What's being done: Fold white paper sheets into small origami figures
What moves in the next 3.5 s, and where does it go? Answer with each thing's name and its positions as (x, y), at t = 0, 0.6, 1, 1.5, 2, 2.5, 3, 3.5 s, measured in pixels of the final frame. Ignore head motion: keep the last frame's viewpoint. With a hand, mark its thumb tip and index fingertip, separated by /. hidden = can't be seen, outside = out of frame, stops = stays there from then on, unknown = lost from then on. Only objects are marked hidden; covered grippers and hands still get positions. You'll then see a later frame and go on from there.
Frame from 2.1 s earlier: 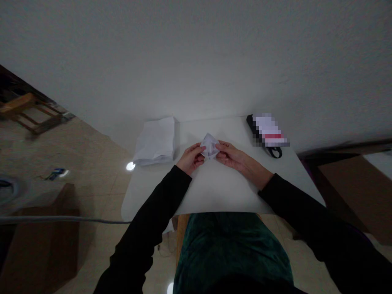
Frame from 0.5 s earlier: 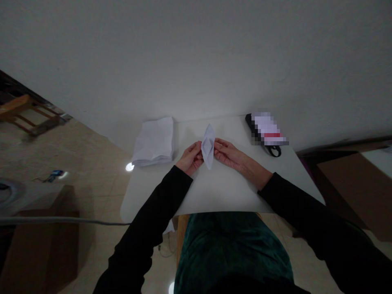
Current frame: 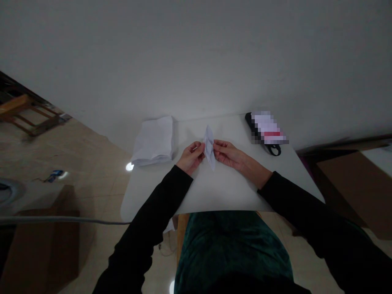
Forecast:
white origami paper boat: (209, 148) (209, 148) (207, 147) (208, 145) (206, 158) (205, 159) (198, 138) (193, 122)
left hand: (206, 144)/(200, 149) (205, 141)/(201, 150) (204, 139)/(195, 152) (206, 138)/(195, 151) (193, 137)/(198, 138) (211, 172)/(202, 156) (163, 131)/(159, 121) (173, 132)/(164, 132)
right hand: (211, 147)/(210, 144) (211, 148)/(209, 146) (207, 145)/(208, 144) (209, 142)/(209, 145) (212, 143)/(213, 142) (224, 154)/(213, 149) (206, 141)/(203, 141) (199, 128)/(194, 125)

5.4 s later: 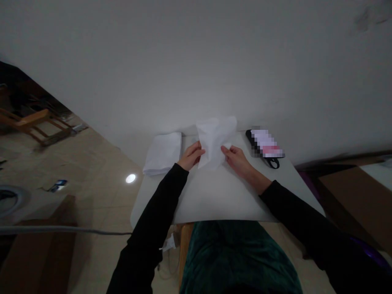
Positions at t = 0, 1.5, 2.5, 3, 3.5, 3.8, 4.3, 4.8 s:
white paper sheet: (214, 142) (222, 159) (233, 174) stops
right hand: (222, 148)/(218, 149) (231, 156)/(228, 158) (231, 158)/(235, 162) (233, 159)/(239, 163) (230, 158)/(229, 157) (231, 158)/(230, 161) (230, 155)/(231, 161) (232, 153)/(229, 156)

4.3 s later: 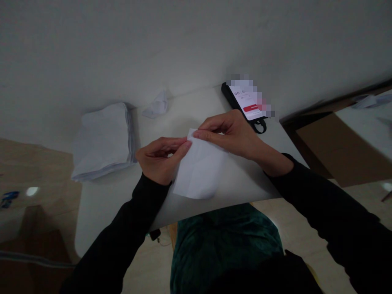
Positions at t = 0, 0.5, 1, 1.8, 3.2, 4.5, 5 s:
white paper sheet: (198, 166) (199, 164) (198, 164) (198, 162) (204, 143) (190, 139) (187, 138)
left hand: (189, 143)/(186, 139) (189, 142)/(185, 137) (187, 142)/(183, 138) (186, 141)/(182, 136) (189, 141)/(184, 133) (177, 133)/(176, 142) (178, 133)/(173, 141)
right hand: (192, 136)/(198, 144) (195, 132)/(193, 135) (196, 133)/(190, 132) (195, 132)/(188, 131) (216, 102)/(214, 108) (184, 148)/(189, 144) (192, 135)/(197, 142)

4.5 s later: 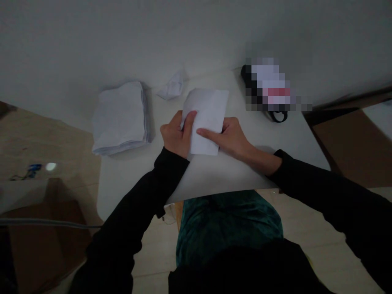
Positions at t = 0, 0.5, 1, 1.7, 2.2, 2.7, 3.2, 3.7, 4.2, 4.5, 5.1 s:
white paper sheet: (205, 120) (203, 118) (201, 123) (200, 120) (183, 108) (185, 108) (195, 115) (204, 127) (196, 116) (193, 121) (196, 136)
left hand: (194, 112)/(190, 123) (195, 112)/(187, 122) (193, 114)/(190, 120) (191, 112)/(187, 120) (176, 104)/(173, 110) (194, 112)/(175, 106) (201, 121)/(188, 123) (212, 132)/(204, 124) (198, 116)/(196, 117) (192, 126)/(181, 106) (199, 126)/(196, 131)
right hand: (199, 127)/(203, 126) (210, 114)/(212, 123) (213, 108)/(219, 110) (211, 109)/(209, 116) (197, 127)/(203, 142) (201, 121)/(208, 138) (205, 118)/(209, 130) (217, 101)/(223, 119) (214, 120)/(204, 122) (213, 128)/(206, 132) (205, 125)/(210, 135)

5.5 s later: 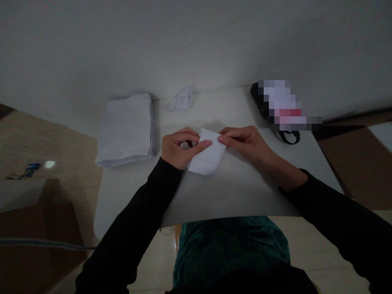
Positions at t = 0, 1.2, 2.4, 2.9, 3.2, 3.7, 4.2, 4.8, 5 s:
white paper sheet: (207, 153) (224, 152) (228, 156) (228, 157) (218, 150) (224, 161) (221, 164) (215, 159) (213, 157)
left hand: (212, 143)/(204, 146) (215, 143)/(208, 140) (214, 147)/(213, 146) (216, 145)/(213, 147) (206, 136)/(201, 139) (215, 141)/(211, 147) (217, 145)/(212, 152) (219, 146)/(212, 149) (213, 140)/(209, 145)
right hand: (218, 141)/(219, 148) (225, 144)/(226, 149) (226, 141)/(231, 150) (223, 143)/(227, 143) (222, 136)/(226, 140) (224, 136)/(226, 149) (215, 146)/(216, 153) (211, 149)/(217, 160) (214, 147)/(219, 159)

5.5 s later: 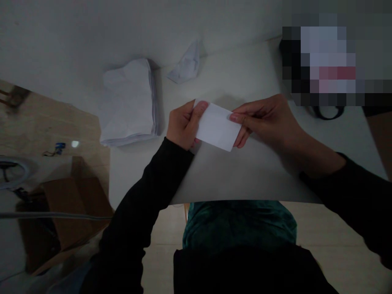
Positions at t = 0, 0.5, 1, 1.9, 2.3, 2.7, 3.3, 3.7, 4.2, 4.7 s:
white paper sheet: (217, 126) (224, 129) (234, 101) (225, 107) (223, 105) (222, 97) (223, 98) (242, 83) (227, 91) (223, 95)
left hand: (211, 104)/(207, 121) (216, 108)/(216, 116) (237, 118)/(225, 118) (201, 97)/(207, 95) (230, 122)/(194, 74) (233, 123)/(220, 94) (228, 117)/(229, 113) (214, 119)/(215, 106) (215, 107)/(195, 101) (221, 113)/(216, 114)
right hand: (229, 120)/(228, 125) (228, 117)/(232, 129) (249, 95)/(244, 110) (244, 95)/(249, 83) (236, 107)/(244, 102) (229, 110)/(244, 101) (234, 107)/(254, 93) (249, 93)/(275, 81) (238, 100)/(262, 87) (237, 102)/(253, 86)

